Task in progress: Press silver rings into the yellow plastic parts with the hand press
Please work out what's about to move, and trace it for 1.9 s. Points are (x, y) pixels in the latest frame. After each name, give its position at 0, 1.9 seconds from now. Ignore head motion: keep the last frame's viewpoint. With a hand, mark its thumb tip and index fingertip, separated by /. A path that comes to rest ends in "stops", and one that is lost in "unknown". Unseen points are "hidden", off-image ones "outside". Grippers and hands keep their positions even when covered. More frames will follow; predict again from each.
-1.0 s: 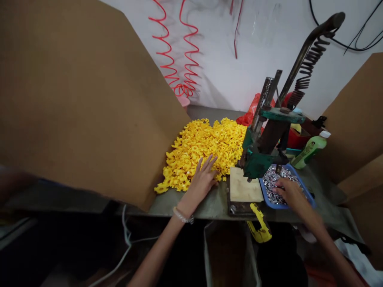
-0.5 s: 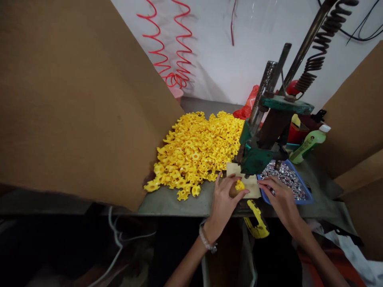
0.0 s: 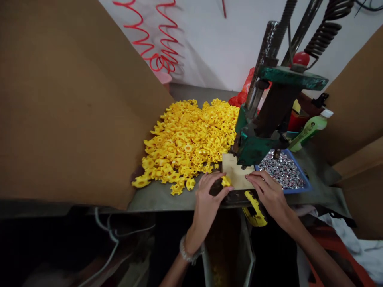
black press lever with red knob: (301, 61) outside
yellow star-shaped plastic part: (226, 182) (236, 183)
left hand: (231, 184)/(226, 175) (241, 182)/(239, 174)

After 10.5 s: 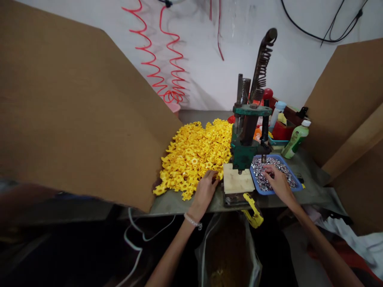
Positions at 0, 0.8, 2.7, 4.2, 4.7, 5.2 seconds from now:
yellow star-shaped plastic part: hidden hidden hidden (238, 183) (239, 177) (229, 209)
left hand: (218, 179)/(219, 172) (218, 178)/(219, 166) (233, 191)/(232, 176) (244, 186)/(240, 177) (243, 181)/(240, 174) (224, 194)/(233, 179)

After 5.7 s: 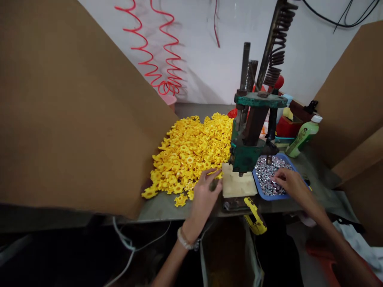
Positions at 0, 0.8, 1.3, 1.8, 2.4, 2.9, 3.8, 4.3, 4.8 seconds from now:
yellow star-shaped plastic part: hidden (240, 183) (239, 181) (235, 241) hidden hidden hidden hidden hidden
yellow star-shaped plastic part: hidden hidden hidden hidden (239, 186) (241, 185) (241, 182) (239, 179) (231, 222)
left hand: (221, 180)/(223, 172) (244, 187)/(233, 168) (243, 184)/(231, 166) (215, 185)/(220, 165) (242, 191)/(240, 181) (244, 190)/(241, 180) (245, 186)/(241, 177) (244, 183)/(239, 176) (219, 179)/(224, 168)
right hand: (273, 177)/(275, 180) (244, 178)/(252, 183) unknown

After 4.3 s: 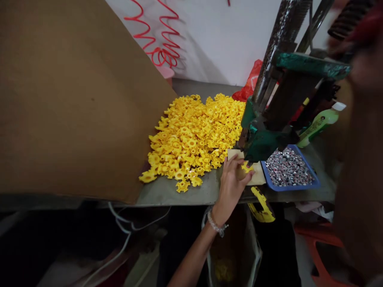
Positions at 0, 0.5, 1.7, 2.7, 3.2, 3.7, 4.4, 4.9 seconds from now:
yellow star-shaped plastic part: (247, 167) (239, 211) hidden hidden hidden hidden hidden hidden
yellow star-shaped plastic part: hidden hidden (246, 175) (245, 208) hidden hidden hidden hidden
yellow star-shaped plastic part: hidden hidden hidden hidden (224, 159) (229, 164) (248, 171) (248, 167)
left hand: (252, 171)/(246, 164) (226, 166)/(231, 155) (253, 180)/(237, 157) (237, 187)/(239, 159) (225, 163)/(226, 154) (236, 168)/(230, 154) (254, 175)/(250, 163) (253, 172)/(249, 162)

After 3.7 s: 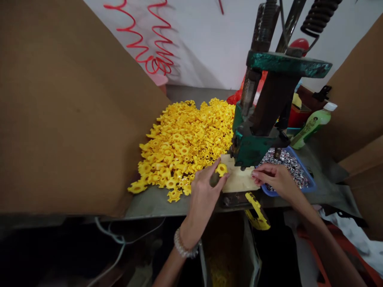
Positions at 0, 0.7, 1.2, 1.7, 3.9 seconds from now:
yellow star-shaped plastic part: (221, 170) (242, 176) (242, 172) (226, 240) hidden
left hand: (228, 174)/(222, 160) (247, 180)/(243, 168) (247, 178)/(242, 167) (213, 172)/(220, 161) (222, 186)/(233, 170)
right hand: (251, 173)/(252, 177) (264, 165)/(266, 174) unknown

